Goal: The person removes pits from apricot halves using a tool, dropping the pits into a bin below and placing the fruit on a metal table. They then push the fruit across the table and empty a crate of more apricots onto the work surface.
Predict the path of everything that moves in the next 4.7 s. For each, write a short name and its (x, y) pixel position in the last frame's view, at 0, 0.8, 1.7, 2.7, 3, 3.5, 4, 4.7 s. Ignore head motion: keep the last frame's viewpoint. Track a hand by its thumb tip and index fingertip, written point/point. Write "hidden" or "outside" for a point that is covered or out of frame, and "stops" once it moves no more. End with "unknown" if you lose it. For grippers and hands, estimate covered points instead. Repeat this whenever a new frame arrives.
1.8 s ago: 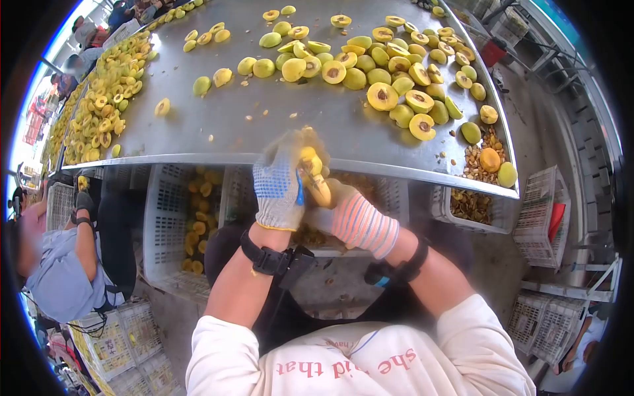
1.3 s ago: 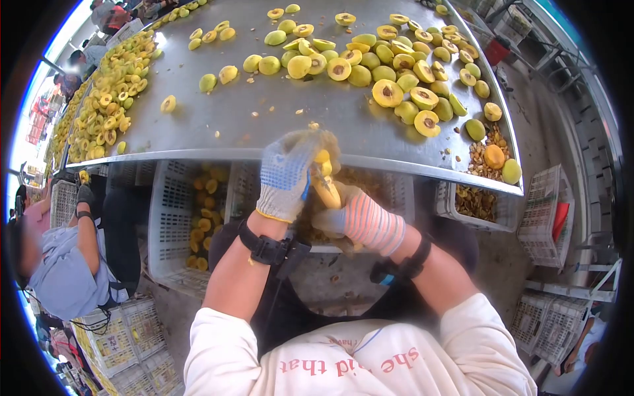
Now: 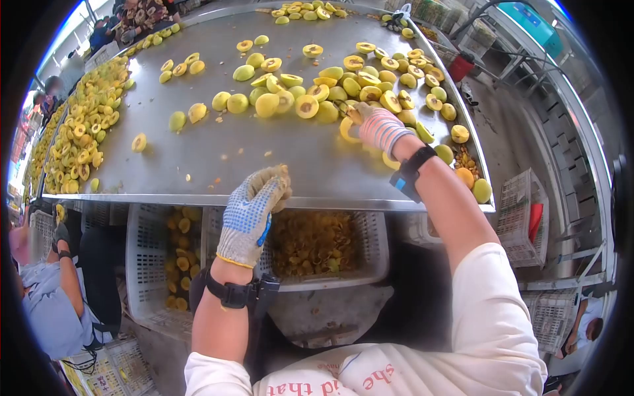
wooden-handled pitting tool: (355, 115) (310, 183) (312, 230) (342, 257) (337, 258) (315, 255) (326, 259) (333, 243)
large yellow apricot half: (351, 129) (275, 197) (314, 207) (349, 229) (345, 226) (286, 219) hidden hidden
left hand: (277, 178)/(284, 173) (269, 179)/(277, 164) (300, 182)/(312, 180) (346, 202)/(347, 194) (345, 198)/(342, 191) (260, 178)/(290, 185) (187, 242)/(179, 225) (322, 250)/(316, 229)
right hand: (353, 132)/(362, 117) (290, 208)/(308, 178) (299, 256)/(294, 231) (326, 292)/(335, 283) (321, 292)/(331, 283) (315, 292)/(313, 285) (335, 274)/(340, 259) (337, 261)/(331, 243)

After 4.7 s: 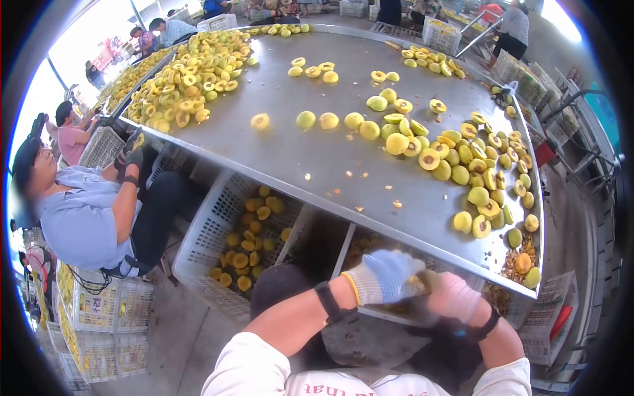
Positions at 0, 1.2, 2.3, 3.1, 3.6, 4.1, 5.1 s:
wooden-handled pitting tool: (424, 282) (406, 137) (422, 231) (413, 264) (419, 263) (407, 275) (419, 287)
yellow apricot half: (397, 144) (389, 151) (400, 234) (409, 250) (409, 244) (418, 257) hidden
left hand: (423, 284)/(421, 266) (408, 246)/(407, 229) (382, 195)/(401, 197) (409, 207)/(421, 222) (412, 221)/(418, 220) (435, 226)/(428, 235) (416, 180)/(405, 161)
right hand: (422, 297)/(421, 281) (407, 148)/(410, 138) (403, 245)/(418, 222) (415, 280)/(423, 266) (405, 283)/(403, 273) (394, 293)/(398, 286) (431, 298)/(432, 294)

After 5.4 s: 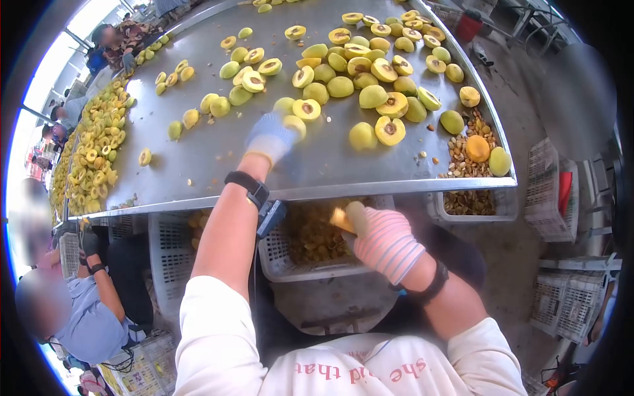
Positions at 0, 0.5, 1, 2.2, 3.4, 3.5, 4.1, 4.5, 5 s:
wooden-handled pitting tool: (342, 219) (298, 219) (276, 219) (268, 255) (340, 235) (345, 229) (383, 249) (362, 242) (337, 226)
pale yellow-green apricot half: (293, 128) (265, 213) (241, 211) hidden hidden hidden hidden hidden hidden
yellow apricot half with dark pit: (306, 109) (306, 109) (306, 109) (306, 109) (306, 109) (306, 109) (306, 109) (307, 119) (293, 169)
left hand: (299, 131)/(283, 115) (241, 188)/(263, 179) (210, 183)/(244, 187) (264, 214)/(266, 209) (263, 221)/(260, 196) (319, 242)/(327, 215) (257, 35)/(252, 40) (308, 113)/(302, 110) (300, 174)/(295, 154)
right hand: (350, 231)/(355, 217) (285, 244)/(298, 218) (261, 239)/(277, 214) (263, 283)/(260, 273) (345, 251)/(352, 235) (348, 241)/(355, 227) (380, 273)/(386, 256) (357, 254)/(361, 238) (324, 251)/(339, 221)

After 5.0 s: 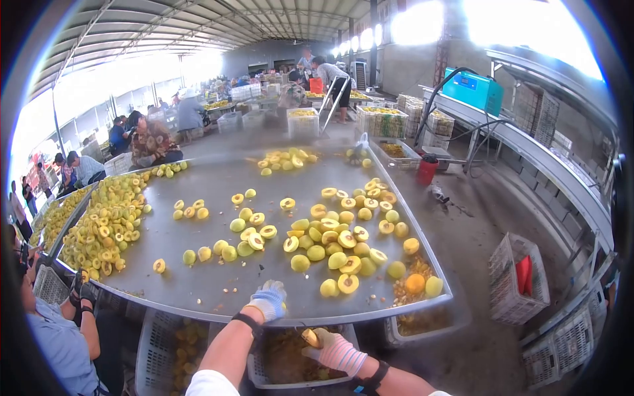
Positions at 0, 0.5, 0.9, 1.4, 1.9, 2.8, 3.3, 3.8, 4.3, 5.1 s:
wooden-handled pitting tool: (310, 338) (299, 315) (282, 312) (281, 325) (273, 337) (297, 354) (315, 296) (305, 282) (275, 322) (281, 336)
yellow apricot half with dark pit: (281, 306) (271, 307) (260, 307) (262, 313) (269, 322) hidden hidden hidden hidden hidden
yellow apricot half: (329, 288) (329, 288) (329, 288) (329, 288) (329, 288) (329, 288) (324, 287) (321, 279) (267, 313) (279, 321)
left hand: (286, 310)/(283, 296) (284, 309)/(284, 303) (244, 292)/(261, 291) (247, 293)/(264, 295) (266, 308)/(272, 309) (199, 319)/(198, 321) (274, 315)/(277, 315) (242, 303)/(250, 302) (247, 304)/(259, 299) (260, 303)/(274, 303)
right hand: (302, 351)/(312, 336) (282, 324)/(287, 314) (269, 322)/(277, 310) (275, 339)/(279, 325) (263, 353)/(263, 345) (306, 362)/(308, 354) (322, 300)/(321, 292) (307, 296)/(306, 283) (268, 333)/(275, 316) (273, 350)/(276, 337)

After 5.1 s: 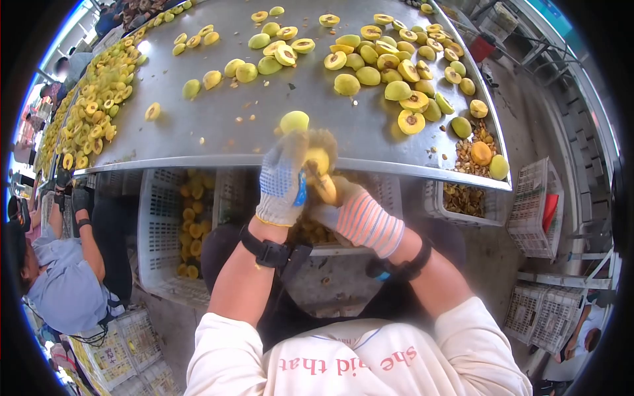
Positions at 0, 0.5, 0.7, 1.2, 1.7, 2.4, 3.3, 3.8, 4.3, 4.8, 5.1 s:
wooden-handled pitting tool: (325, 187) (324, 198) (336, 214) (278, 124) (313, 103) (332, 161) (343, 214) (335, 79) (339, 107) (330, 155) (337, 143)
green apricot half: (294, 123) (294, 123) (294, 123) (284, 126) (293, 117) (313, 145) (246, 178) hidden hidden hidden hidden
yellow apricot half: (316, 161) (312, 160) (273, 168) hidden hidden hidden hidden hidden hidden hidden hidden
yellow-green apricot half: (347, 84) (347, 84) (347, 84) (347, 84) (347, 84) (347, 84) (347, 84) (337, 79) (303, 125) (297, 144) (304, 145)
left hand: (300, 130)/(319, 132) (273, 120)/(320, 134) (229, 134)/(274, 141) (250, 142)/(244, 129) (246, 125)/(254, 115) (284, 114)/(310, 114) (230, 144)/(251, 155) (266, 142)/(263, 128) (256, 122)/(276, 119) (270, 119)/(291, 115) (279, 119)/(301, 110)
right hand: (311, 210)/(315, 187) (325, 234)/(325, 229) (336, 237)/(343, 218) (294, 132)/(296, 123) (296, 136)/(292, 119) (323, 183)/(342, 163) (356, 231)/(356, 216) (342, 90)/(343, 81) (318, 126)/(314, 112) (320, 178)/(330, 150) (321, 164)/(330, 131)

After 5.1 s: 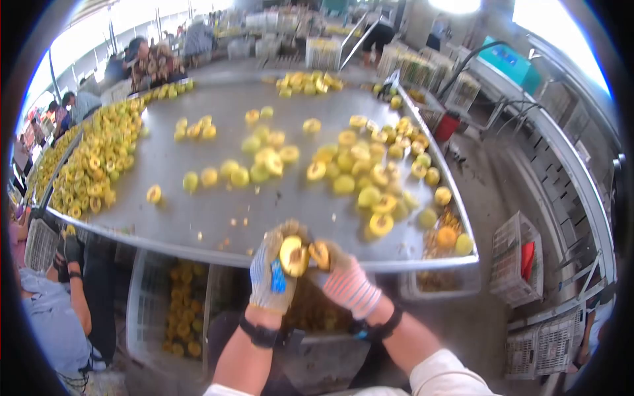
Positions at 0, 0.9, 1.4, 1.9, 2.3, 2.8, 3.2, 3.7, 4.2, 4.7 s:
wooden-handled pitting tool: (319, 253) (309, 272) (309, 271) (299, 276) (299, 284) (303, 296) (344, 288) (375, 210) (329, 246) (320, 259)
yellow-green apricot half: (293, 255) (304, 265) (287, 262) (286, 266) (290, 264) (298, 272) hidden hidden hidden hidden
yellow apricot half with dark pit: (380, 224) (380, 224) (380, 224) (380, 224) (380, 224) (380, 224) (380, 224) (370, 228) (282, 263) (291, 266)
left hand: (275, 235)/(291, 228) (299, 246)/(309, 249) (267, 236)/(290, 236) (271, 244)/(287, 242) (278, 243)/(283, 238) (275, 238)/(303, 250) (205, 266)/(200, 264) (296, 241)/(298, 237) (265, 238)/(291, 241) (271, 235)/(294, 233)
right hand: (307, 270)/(313, 244) (298, 290)/(299, 275) (300, 288)/(315, 273) (292, 295)/(295, 280) (290, 304)/(292, 292) (306, 324)/(310, 321) (349, 304)/(353, 289) (371, 224)/(373, 218) (323, 269)/(327, 246) (306, 272)/(319, 256)

